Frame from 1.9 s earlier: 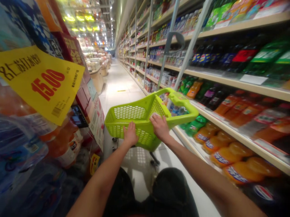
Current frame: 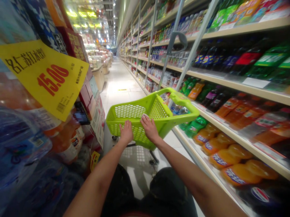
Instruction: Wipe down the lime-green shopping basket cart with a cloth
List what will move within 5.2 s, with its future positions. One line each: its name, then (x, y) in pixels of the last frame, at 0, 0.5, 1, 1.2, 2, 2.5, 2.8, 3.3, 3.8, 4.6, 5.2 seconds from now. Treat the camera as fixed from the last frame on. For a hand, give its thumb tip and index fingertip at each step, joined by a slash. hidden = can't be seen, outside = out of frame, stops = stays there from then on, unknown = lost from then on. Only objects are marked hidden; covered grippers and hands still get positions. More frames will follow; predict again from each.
small white cloth: (144, 118) (145, 117) (146, 119) (147, 118) (138, 120) (129, 121) (119, 122) (115, 122) (118, 124) (124, 123) (131, 123)
left hand: (130, 133)/(130, 122) (131, 132)/(130, 121) (147, 123)/(148, 118) (151, 122)/(148, 118) (136, 124)/(141, 119) (126, 126)/(131, 120) (117, 126)/(121, 120) (114, 128)/(117, 121) (116, 128)/(119, 122) (123, 128)/(127, 120) (129, 128)/(133, 122)
right hand: (146, 126)/(140, 120) (146, 125)/(142, 117) (152, 127)/(149, 119) (155, 125)/(153, 118) (148, 128)/(145, 120) (146, 131)/(144, 121) (148, 131)/(145, 122) (147, 133)/(145, 123) stops

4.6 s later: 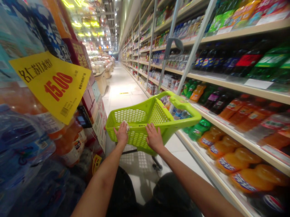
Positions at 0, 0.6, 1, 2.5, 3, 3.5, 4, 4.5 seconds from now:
small white cloth: (126, 126) (133, 126) (141, 126) (142, 123) (150, 121) (171, 117) (177, 115) (171, 115)
left hand: (124, 131)/(128, 123) (130, 131)/(135, 124) (140, 132)/(141, 123) (133, 138)/(133, 126) (132, 137)/(133, 126) (134, 138)/(133, 125) (133, 138)/(131, 125) (129, 138)/(127, 125)
right hand: (148, 137)/(145, 127) (148, 137)/(145, 127) (146, 132)/(144, 124) (145, 128)/(140, 125) (153, 128)/(147, 123) (173, 126)/(167, 118) (178, 125)/(173, 116) (173, 124)/(167, 117)

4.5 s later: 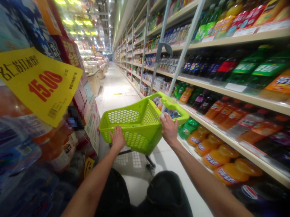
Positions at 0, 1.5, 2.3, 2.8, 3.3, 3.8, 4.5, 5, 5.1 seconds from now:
lime-green shopping basket cart: (138, 125) (148, 124) (147, 126) (148, 128) (145, 130) (146, 129) (142, 126) (137, 130) (137, 130)
small white cloth: (163, 116) (142, 124) (138, 127) (126, 128) (124, 129) (120, 140) (114, 141) (111, 143) (110, 144)
left hand: (123, 139)/(120, 127) (123, 142)/(123, 129) (119, 146)/(118, 133) (120, 148)/(118, 134) (117, 149)/(116, 135) (112, 154)/(112, 141) (106, 155)/(104, 142) (109, 144)/(110, 142) (110, 141)/(113, 141)
right hand: (164, 125)/(159, 118) (146, 130)/(140, 124) (138, 128)/(136, 125) (127, 133)/(123, 128) (126, 134)/(122, 129) (122, 148)/(118, 144) (115, 145)/(111, 142) (112, 145)/(111, 138) (111, 147)/(111, 138)

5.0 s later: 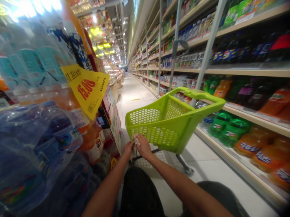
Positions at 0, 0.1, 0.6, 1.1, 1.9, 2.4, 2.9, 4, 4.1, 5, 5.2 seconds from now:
lime-green shopping basket cart: (164, 124) (164, 124) (164, 124) (163, 123) (169, 121) (172, 124) (170, 123) (172, 120) stops
small white cloth: (136, 140) (135, 141) (134, 145) (135, 139) (135, 131) (139, 137) (136, 128) (153, 124) (154, 126) (169, 134) (172, 122)
left hand: (134, 141)/(134, 140) (135, 138)/(137, 138) (137, 141)/(136, 138) (126, 146)/(126, 142) (135, 133)/(138, 134) (142, 142)/(141, 139) (131, 145)/(131, 137) (142, 142)/(143, 131) (144, 143)/(145, 131) (158, 143)/(160, 131) (159, 139)/(160, 127)
right hand: (137, 143)/(136, 136) (136, 144)/(135, 135) (134, 149)/(134, 135) (129, 133)/(124, 131) (139, 138)/(134, 131) (141, 143)/(136, 137) (136, 137)/(131, 135) (153, 134)/(147, 129) (153, 135)/(148, 131) (169, 141)/(163, 137) (171, 131)/(165, 126)

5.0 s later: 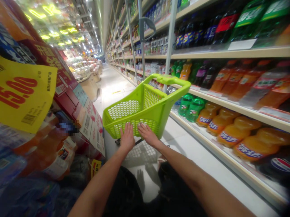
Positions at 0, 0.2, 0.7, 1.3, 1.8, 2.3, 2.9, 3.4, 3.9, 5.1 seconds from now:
lime-green shopping basket cart: (140, 112) (140, 112) (141, 112) (140, 110) (139, 112) (141, 117) (138, 127) (137, 127) (141, 123) (137, 124)
small white cloth: (141, 125) (141, 114) (148, 118) (162, 106) (158, 110) (155, 103) (140, 122) (132, 127) (135, 124) (138, 128)
left hand: (131, 138)/(132, 125) (132, 133)/(131, 121) (139, 132)/(140, 120) (144, 127)/(146, 115) (131, 127)/(131, 115) (135, 137)/(133, 122) (124, 156)/(119, 137) (117, 159)/(113, 141) (123, 155)/(118, 138) (128, 149)/(127, 149)
right hand: (142, 133)/(136, 130) (141, 123)/(135, 120) (148, 127)/(143, 123) (161, 116)/(155, 111) (160, 119)/(153, 115) (153, 113)/(147, 109) (144, 128)/(135, 124) (136, 134)/(129, 127) (136, 130)/(130, 127) (142, 133)/(135, 132)

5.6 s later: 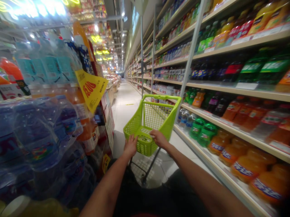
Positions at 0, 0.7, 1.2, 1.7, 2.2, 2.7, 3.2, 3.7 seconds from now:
lime-green shopping basket cart: (150, 126) (148, 126) (149, 126) (149, 125) (147, 124) (144, 123) stops
small white cloth: (152, 133) (151, 137) (153, 137) (155, 137) (145, 135) (144, 135) (152, 134) (141, 131)
left hand: (136, 146)/(138, 137) (133, 146)/(135, 136) (135, 145)/(138, 136) (135, 144)/(138, 136) (135, 146)/(138, 136) (134, 146)/(137, 136) (134, 147)/(136, 136) (146, 131)/(147, 131)
right hand: (155, 138)/(148, 136) (153, 143)/(147, 137) (156, 144)/(150, 138) (158, 143)/(153, 136) (148, 141)/(143, 135) (147, 140)/(142, 135) (149, 137)/(149, 132) (143, 136)/(143, 129)

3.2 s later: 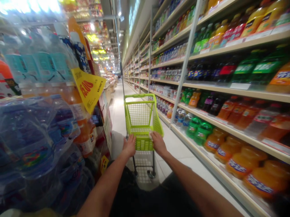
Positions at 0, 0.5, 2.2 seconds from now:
small white cloth: (152, 134) (141, 131) (147, 139)
left hand: (134, 148)/(135, 137) (145, 131)/(146, 131) (143, 142)/(146, 138)
right hand: (148, 137)/(148, 133) (142, 137)/(143, 129) (155, 149)/(152, 136)

